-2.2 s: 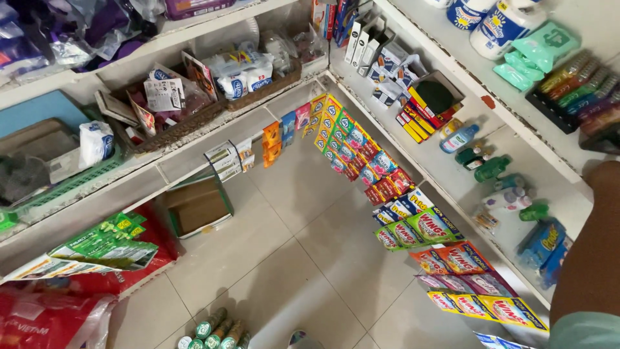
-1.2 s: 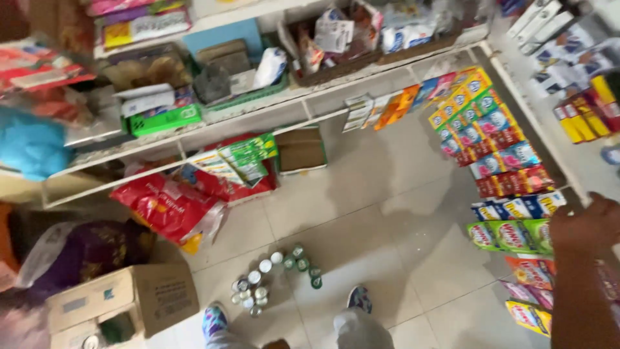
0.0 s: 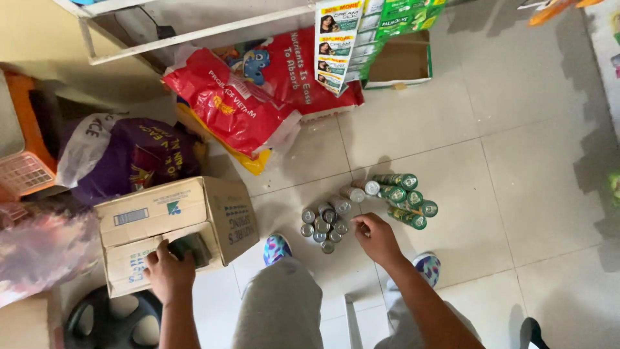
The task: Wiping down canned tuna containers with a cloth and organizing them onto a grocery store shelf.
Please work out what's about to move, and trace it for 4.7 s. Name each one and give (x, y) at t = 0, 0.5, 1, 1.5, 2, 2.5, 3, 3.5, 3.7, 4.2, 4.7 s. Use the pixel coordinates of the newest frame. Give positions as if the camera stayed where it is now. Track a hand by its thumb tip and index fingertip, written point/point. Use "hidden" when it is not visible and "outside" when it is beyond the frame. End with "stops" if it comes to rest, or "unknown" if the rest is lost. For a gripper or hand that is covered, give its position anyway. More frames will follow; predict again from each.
white Century Tuna can: (235, 348) outside outside outside outside outside outside outside outside outside outside
dark green cloth: (191, 249) outside outside outside outside outside outside outside outside outside outside
left hand: (191, 252)/(164, 239) outside/(352, 308) outside outside outside outside outside outside outside outside outside
right hand: (358, 227)/(355, 220) outside/(407, 317) outside outside outside outside outside outside outside outside outside

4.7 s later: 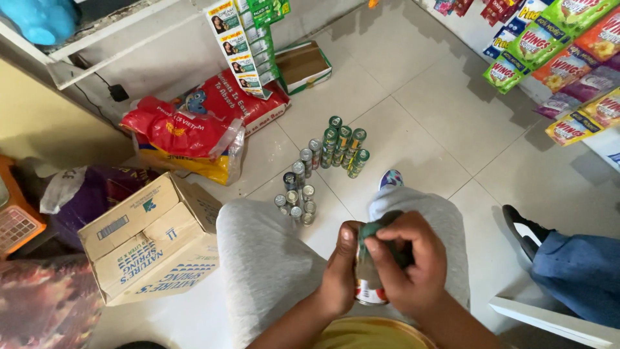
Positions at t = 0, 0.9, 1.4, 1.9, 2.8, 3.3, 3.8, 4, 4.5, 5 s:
white Century Tuna can: (369, 276) (375, 279) (374, 275) (369, 275) (372, 279) (368, 281) (373, 285) (351, 250) (345, 248) (346, 248)
dark green cloth: (384, 238) (389, 237) (387, 237) (385, 245) (385, 238) (384, 242) (390, 238) (359, 286) stops
left hand: (337, 226)/(370, 230) (346, 232)/(381, 234) (349, 230)/(381, 230) (346, 227)/(377, 230) (347, 231)/(377, 237) (342, 229)/(375, 235) (349, 233)/(383, 240) (333, 223)/(363, 232) (321, 224)/(357, 232) (324, 225)/(362, 235)
right hand: (368, 246)/(382, 239) (370, 248)/(386, 244) (371, 242)/(385, 237) (369, 251)/(384, 246) (369, 247)/(383, 241) (367, 252)/(381, 246) (370, 249)/(385, 243) (349, 283)/(364, 278) (345, 289)/(360, 283) (348, 284)/(365, 280)

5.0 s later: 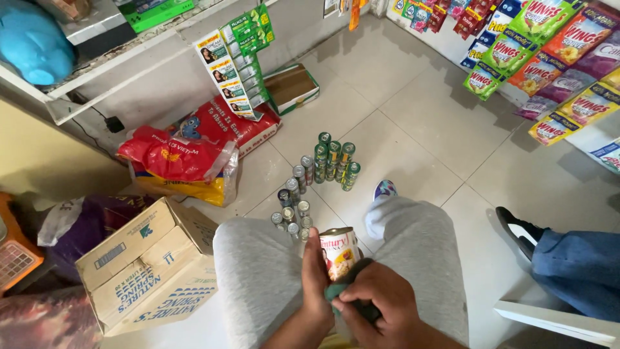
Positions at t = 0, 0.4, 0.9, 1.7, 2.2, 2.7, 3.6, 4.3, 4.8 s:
white Century Tuna can: (340, 257) (353, 263) (354, 271) (367, 291) (365, 295) (352, 265) (354, 259) (360, 271) (362, 286)
dark green cloth: (352, 289) (365, 261) (365, 267) (368, 258) (369, 256) (363, 268) (357, 285) (373, 263) (378, 257)
left hand: (317, 236)/(355, 244) (332, 243)/(366, 246) (333, 248)/(366, 252) (332, 245)/(366, 249) (332, 251)/(362, 252) (327, 245)/(359, 246) (332, 238)/(365, 244) (337, 245)/(370, 249) (343, 248)/(372, 244)
right hand: (342, 291)/(356, 285) (356, 265)/(370, 261) (356, 270)/(367, 266) (353, 266)/(363, 259) (351, 268)/(361, 261) (349, 278)/(359, 271) (347, 291)/(358, 285) (358, 274)/(367, 266) (369, 273)/(394, 244)

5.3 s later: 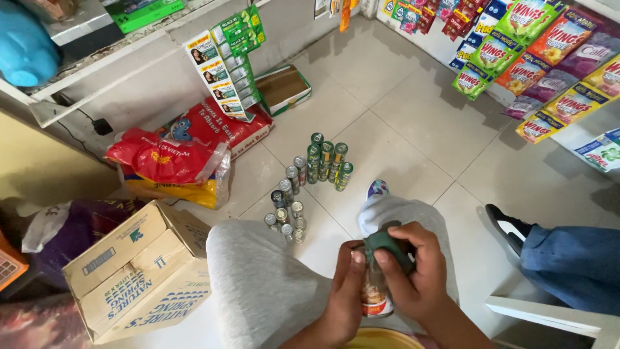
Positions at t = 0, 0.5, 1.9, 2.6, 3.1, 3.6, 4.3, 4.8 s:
white Century Tuna can: (375, 288) (362, 286) (369, 292) (368, 295) (372, 300) (345, 261) (371, 294) (345, 258)
dark green cloth: (387, 247) (374, 259) (378, 250) (381, 252) (379, 249) (355, 288) (376, 254) (359, 277)
left hand: (345, 249)/(365, 242) (329, 246)/(359, 239) (330, 249)/(372, 245) (342, 249)/(378, 252) (338, 252)/(371, 255) (314, 246)/(351, 242) (334, 249)/(360, 251) (316, 242)/(358, 243)
right hand: (377, 260)/(394, 236) (362, 273)/(368, 253) (367, 260)/(369, 242) (373, 265)/(375, 247) (368, 266)/(370, 249) (349, 309)/(349, 291) (364, 269)/(366, 252) (352, 289)/(355, 274)

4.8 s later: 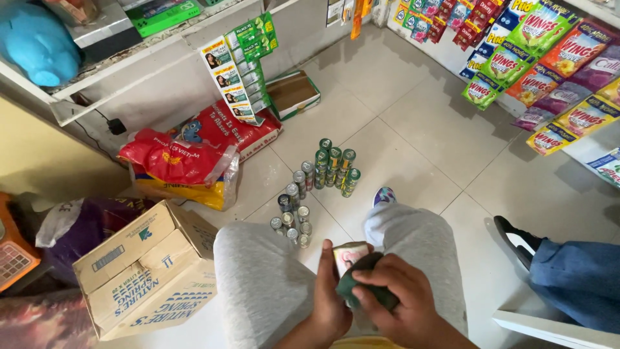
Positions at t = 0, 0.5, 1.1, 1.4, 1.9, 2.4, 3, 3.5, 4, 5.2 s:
white Century Tuna can: (351, 264) (346, 266) (348, 267) (380, 303) (345, 265) (349, 267) (346, 264) (358, 270) (375, 299) (356, 273)
dark green cloth: (364, 283) (357, 296) (357, 298) (386, 255) (359, 294) (360, 293) (359, 298) (369, 271) (388, 258) (368, 287)
left hand: (322, 247)/(363, 249) (318, 243)/(355, 249) (325, 246)/(359, 251) (346, 255)/(377, 251) (316, 242)/(355, 246) (324, 245)/(357, 248) (321, 242)/(353, 238) (341, 251)/(364, 254) (345, 253)/(371, 250) (327, 248)/(371, 253)
right hand: (357, 295)/(360, 280) (352, 304)/(358, 288) (354, 304)/(360, 290) (373, 264)/(379, 252) (348, 307)/(354, 288) (352, 300)/(358, 285) (353, 304)/(360, 288) (367, 276)/(375, 262) (376, 267)/(382, 254) (360, 301)/(365, 284)

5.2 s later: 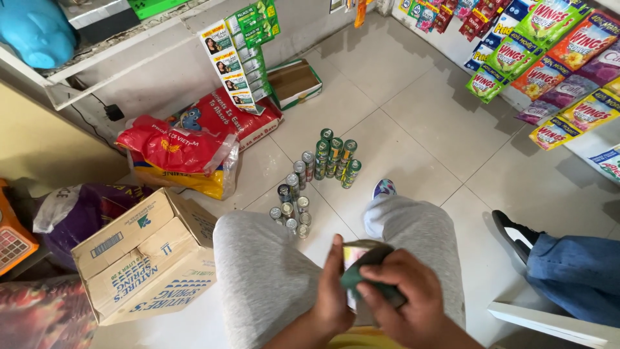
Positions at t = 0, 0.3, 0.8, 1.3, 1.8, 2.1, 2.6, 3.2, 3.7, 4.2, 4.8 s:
white Century Tuna can: (356, 262) (366, 285) (373, 288) (352, 258) (360, 259) (362, 255) (354, 254) (355, 256) (381, 290) (363, 261) (351, 256)
dark green cloth: (369, 276) (381, 265) (388, 259) (366, 289) (375, 281) (374, 277) (368, 286) (372, 280) (397, 250) (380, 275) (367, 287)
left hand: (328, 237)/(372, 242) (341, 245)/(374, 245) (344, 245)/(370, 251) (319, 234)/(358, 235) (339, 242)/(365, 245) (333, 242)/(371, 241) (328, 239)/(366, 233) (335, 238)/(362, 236) (358, 252)/(378, 249) (334, 238)/(374, 240) (321, 232)/(354, 237)
right hand: (360, 290)/(367, 274) (373, 271)/(384, 258) (372, 270)/(384, 256) (356, 301)/(366, 286) (370, 286)/(383, 272) (365, 290)/(375, 274) (359, 295)/(370, 280) (368, 287)/(379, 269) (389, 257)/(400, 245) (372, 285)/(381, 271) (359, 300)/(367, 287)

